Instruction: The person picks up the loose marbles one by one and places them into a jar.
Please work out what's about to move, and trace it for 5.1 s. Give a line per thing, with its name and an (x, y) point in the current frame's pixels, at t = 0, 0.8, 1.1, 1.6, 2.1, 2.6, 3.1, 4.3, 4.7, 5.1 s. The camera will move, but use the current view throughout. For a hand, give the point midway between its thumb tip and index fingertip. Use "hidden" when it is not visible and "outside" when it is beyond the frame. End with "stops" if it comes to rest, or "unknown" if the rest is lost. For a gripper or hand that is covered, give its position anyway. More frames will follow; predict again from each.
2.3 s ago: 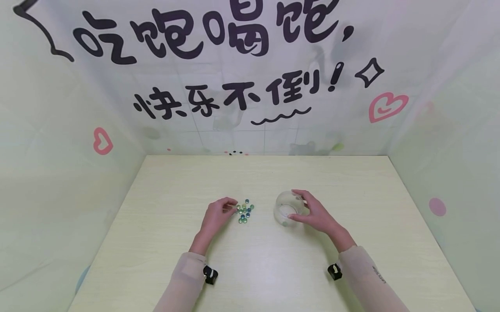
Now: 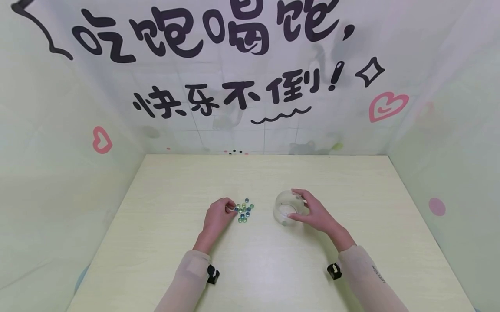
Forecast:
blue glass marble: (236, 210) (236, 210) (236, 209) (236, 210) (236, 210) (235, 210) (236, 209) (240, 206) (242, 205) (245, 204)
left hand: (229, 209) (229, 211) (229, 211) (229, 211) (229, 210) (229, 210) (229, 209) (233, 206) (236, 205) (239, 205)

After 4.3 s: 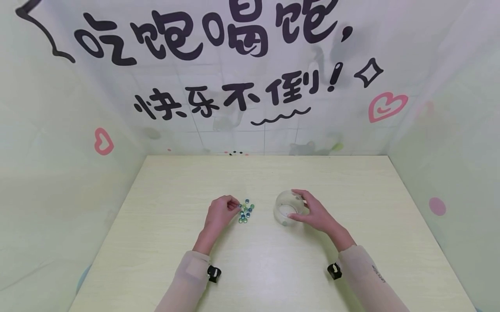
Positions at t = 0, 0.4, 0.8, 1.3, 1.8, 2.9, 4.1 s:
blue glass marble: (240, 206) (242, 205) (245, 204) (249, 204) (253, 203) (263, 201) (275, 202)
left hand: (233, 206) (236, 206) (239, 206) (242, 204) (245, 204) (255, 202) (268, 203)

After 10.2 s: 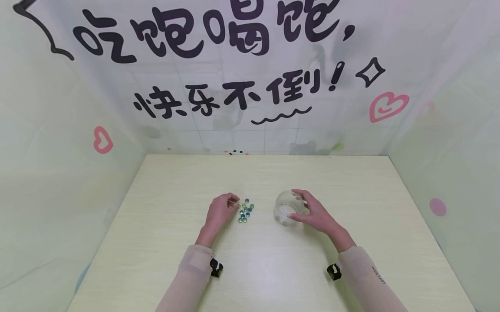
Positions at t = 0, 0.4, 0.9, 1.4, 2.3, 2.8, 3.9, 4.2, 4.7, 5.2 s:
pale green glass marble: (238, 205) (238, 205) (238, 206) (238, 206) (240, 205) (241, 202) (249, 198) (252, 198) (256, 198) (261, 198)
left hand: (232, 203) (232, 204) (232, 205) (232, 205) (232, 205) (234, 203) (242, 199) (245, 198) (250, 198) (254, 198)

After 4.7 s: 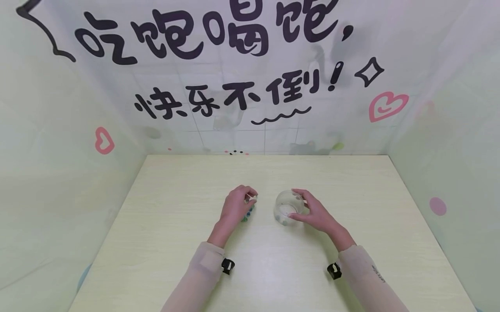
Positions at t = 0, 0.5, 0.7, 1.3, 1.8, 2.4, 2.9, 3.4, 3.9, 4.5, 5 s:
pale green glass marble: (256, 198) (261, 198) (263, 199) (272, 200) (279, 201) (283, 202) hidden hidden hidden hidden hidden
left hand: (250, 198) (254, 198) (257, 198) (265, 200) (271, 202) (275, 203) (271, 201) (264, 199) (254, 197) (242, 194) (240, 194)

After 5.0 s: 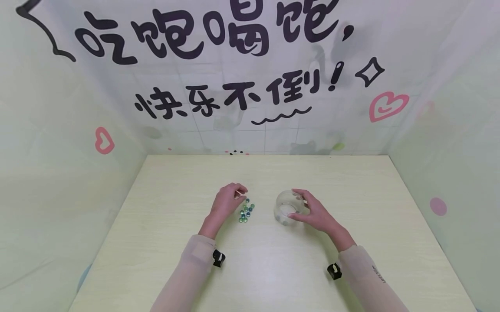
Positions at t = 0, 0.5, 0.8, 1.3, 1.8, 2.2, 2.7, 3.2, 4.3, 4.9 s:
dark blue glass marble: (247, 200) (247, 200) (247, 200) (248, 200) (247, 200) (247, 200) (246, 200) (246, 197) (253, 194) (262, 195)
left hand: (240, 194) (241, 197) (242, 198) (242, 199) (242, 200) (242, 200) (240, 199) (240, 197) (247, 195) (255, 196)

